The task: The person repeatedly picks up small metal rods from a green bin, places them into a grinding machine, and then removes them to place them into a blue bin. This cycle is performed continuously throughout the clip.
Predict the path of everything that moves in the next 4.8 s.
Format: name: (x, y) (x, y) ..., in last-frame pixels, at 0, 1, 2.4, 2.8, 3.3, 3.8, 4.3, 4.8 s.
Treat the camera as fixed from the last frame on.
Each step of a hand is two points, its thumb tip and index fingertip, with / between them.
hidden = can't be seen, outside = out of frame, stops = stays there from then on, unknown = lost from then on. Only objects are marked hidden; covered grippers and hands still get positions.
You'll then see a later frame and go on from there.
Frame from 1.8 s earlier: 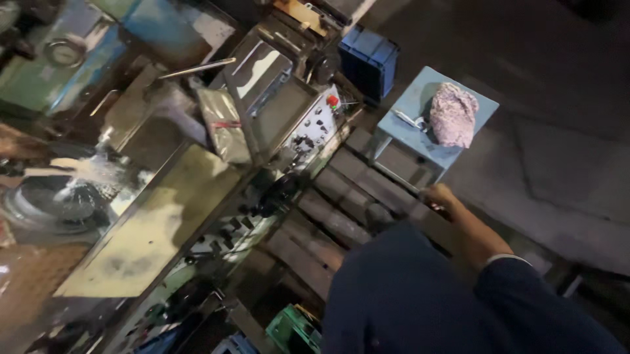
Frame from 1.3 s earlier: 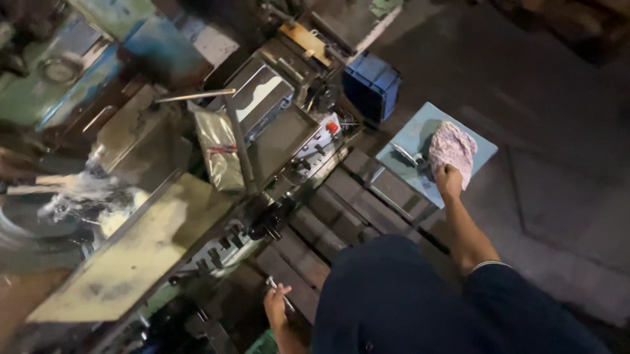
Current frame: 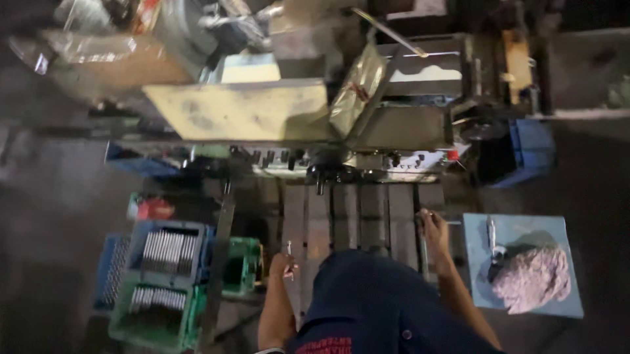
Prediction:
small metal rod: (290, 262) (240, 24) (249, 24) (249, 19) (244, 8) (234, 13) (234, 13) hidden
small metal rod: hidden (236, 14) hidden hidden hidden hidden (238, 67) (344, 235)
metal driving dog clamp: (289, 246) (215, 9) (231, 24) (231, 21) (227, 10) (216, 14) (216, 14) hidden
metal driving dog clamp: hidden (216, 13) hidden hidden hidden hidden hidden (343, 233)
steel tailstock lever: (390, 32) (390, 32) (416, 29) (428, 31) (430, 28) (432, 45) stops
left hand: (296, 256)/(300, 260) (250, 14)/(259, 19) (259, 17)/(264, 21) (259, 13)/(261, 16) outside/(257, 1) (230, 11)/(230, 14) (234, 49)/(233, 39) (348, 238)/(343, 237)
right hand: (423, 208)/(418, 214) (429, 80)/(436, 78) (435, 60)/(430, 61) (437, 57)/(439, 61) (428, 54)/(436, 58) (397, 168)/(389, 167) (383, 182)/(376, 177) (354, 223)/(357, 221)

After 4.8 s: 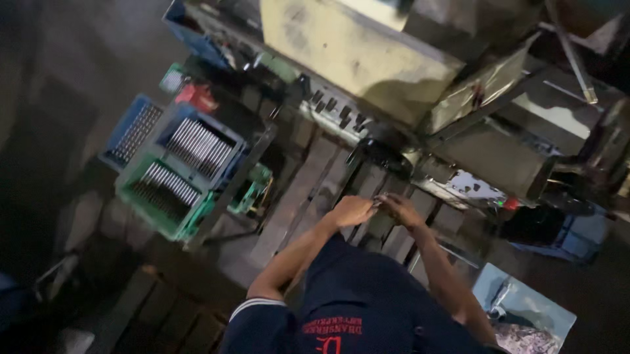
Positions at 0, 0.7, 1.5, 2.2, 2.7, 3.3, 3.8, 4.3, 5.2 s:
small metal rod: (372, 205) (372, 211) (361, 167) (365, 180) (352, 183) (354, 192) (361, 209) (360, 217) (373, 193)
metal driving dog clamp: (378, 202) (388, 215) (386, 177) (388, 196) (378, 194) (367, 201) (366, 211) (368, 218) (379, 192)
metal snap gauge: hidden (280, 146) (306, 152) (358, 182) (342, 181) (340, 188) (273, 150) hidden hidden
left hand: (375, 209)/(370, 206) (292, 153)/(291, 150) (308, 152)/(302, 146) (355, 191)/(354, 177) (342, 190)/(336, 185) (342, 192)/(338, 182) (273, 143)/(265, 147) (330, 162)/(328, 160) (373, 189)/(370, 185)
right hand: (387, 197)/(388, 196) (386, 207)/(384, 212) (375, 177)/(370, 175) (372, 190)/(365, 190) (363, 191)/(357, 185) (355, 195)/(355, 188) (364, 210)/(364, 207) (367, 221)/(366, 212) (385, 186)/(381, 195)

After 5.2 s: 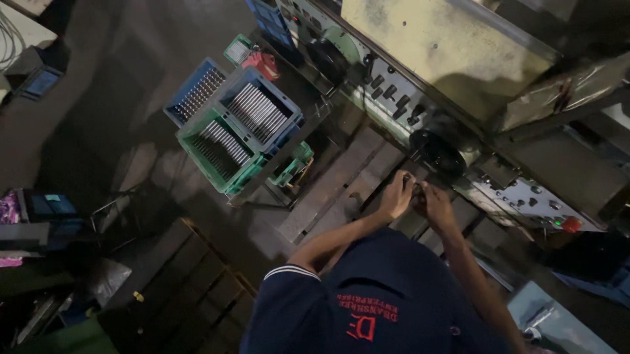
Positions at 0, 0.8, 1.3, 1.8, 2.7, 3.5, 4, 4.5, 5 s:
small metal rod: (409, 187) (396, 192) (269, 112) hidden hidden hidden hidden hidden hidden
small metal rod: hidden hidden hidden hidden (225, 154) (330, 197) (378, 204) (398, 198) (405, 172)
metal driving dog clamp: (417, 184) (411, 187) (415, 213) (407, 215) (394, 223) (371, 191) (397, 194) (413, 180) (416, 156)
left hand: (411, 182)/(407, 178) (403, 183)/(407, 188) (278, 112)/(281, 104) (245, 125)/(247, 124) (235, 152)/(235, 142) (335, 194)/(339, 191) (390, 181)/(386, 200) (403, 173)/(414, 181) (408, 157)/(424, 159)
right hand: (424, 182)/(417, 191) (412, 191)/(413, 181) (406, 206)/(406, 215) (402, 211)/(407, 215) (388, 220)/(393, 218) (372, 199)/(373, 188) (402, 201)/(399, 187) (434, 185)/(426, 193) (441, 166)/(433, 184)

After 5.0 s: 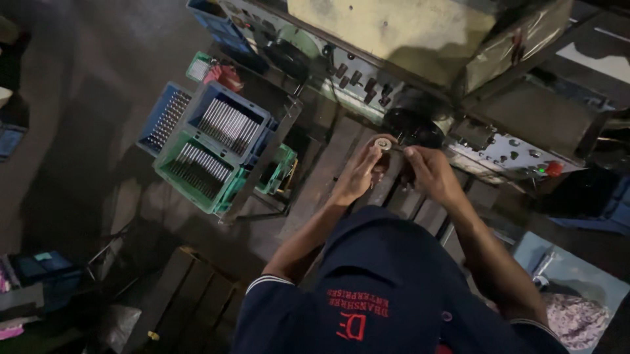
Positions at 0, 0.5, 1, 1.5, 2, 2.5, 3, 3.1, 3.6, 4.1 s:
small metal rod: (377, 162) (408, 161) (444, 165) outside outside outside outside outside outside outside
metal driving dog clamp: (384, 145) (412, 154) (427, 11) outside outside outside outside outside outside outside
left hand: (376, 147)/(393, 145) (407, 162)/(418, 145) (452, 155)/(462, 143) outside outside outside outside outside outside outside
right hand: (410, 149)/(407, 168) (438, 150)/(421, 160) (473, 164)/(456, 176) (629, 59)/outside outside outside outside outside outside (483, 148)/(492, 150)

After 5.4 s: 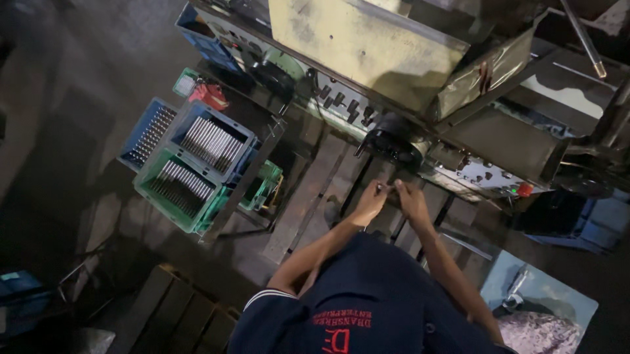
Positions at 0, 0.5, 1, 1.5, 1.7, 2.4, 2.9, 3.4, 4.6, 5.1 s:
small metal rod: (374, 208) (374, 206) (360, 214) (361, 208) (324, 197) (236, 136) hidden hidden hidden hidden
small metal rod: hidden hidden hidden hidden hidden hidden hidden (217, 186) (358, 203) (363, 196)
metal driving dog clamp: (387, 187) (387, 182) (383, 205) (385, 188) (413, 192) (410, 235) (404, 223) (408, 221) (385, 185) (381, 174)
left hand: (389, 184)/(388, 183) (386, 181)/(386, 183) (386, 194)/(385, 202) (379, 192)/(376, 200) (335, 188)/(336, 187) (240, 133)/(240, 129) (196, 154)/(197, 154) (221, 187)/(227, 179) (366, 180)/(365, 192) (365, 173)/(376, 175)
right hand: (402, 180)/(399, 186) (399, 184)/(397, 186) (390, 205)/(387, 202) (390, 189)/(390, 182) (406, 199)/(403, 183) (407, 228)/(409, 227) (399, 216)/(401, 217) (400, 219)/(402, 219) (389, 186)/(383, 188) (392, 178)/(386, 190)

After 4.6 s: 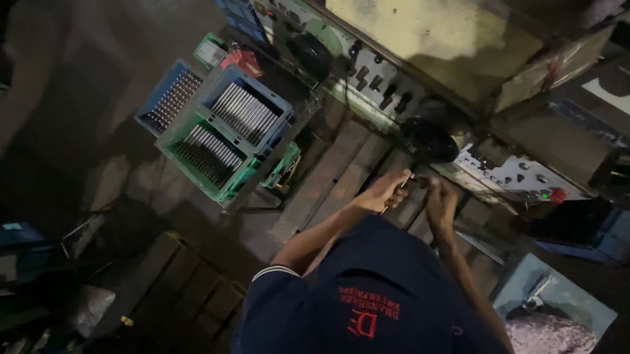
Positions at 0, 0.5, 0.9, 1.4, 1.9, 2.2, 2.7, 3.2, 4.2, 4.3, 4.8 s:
small metal rod: (396, 194) (404, 186) (404, 180) (407, 172) (407, 172) (401, 172) (406, 172) (408, 173) (413, 146) (369, 160) (321, 191)
metal driving dog clamp: (421, 180) (422, 167) (419, 162) (417, 158) (415, 155) (410, 151) (414, 152) (417, 152) (422, 141) (375, 140) (319, 183)
left hand: (407, 171)/(403, 184) (410, 162)/(420, 167) (404, 156)/(420, 159) (411, 159)/(422, 155) (408, 155)/(425, 155) (402, 149)/(418, 149) (404, 149)/(422, 152) (405, 151)/(426, 151) (419, 153)/(420, 148) (380, 148)/(383, 145) (331, 182)/(335, 188)
right hand: (431, 179)/(422, 181) (438, 170)/(429, 183) (436, 165)/(434, 173) (444, 156)/(439, 178) (441, 155)/(433, 176) (437, 154)/(424, 173) (436, 159)/(431, 175) (435, 169)/(445, 174) (457, 175)/(448, 187) (447, 192)/(447, 199) (519, 188)/(515, 190)

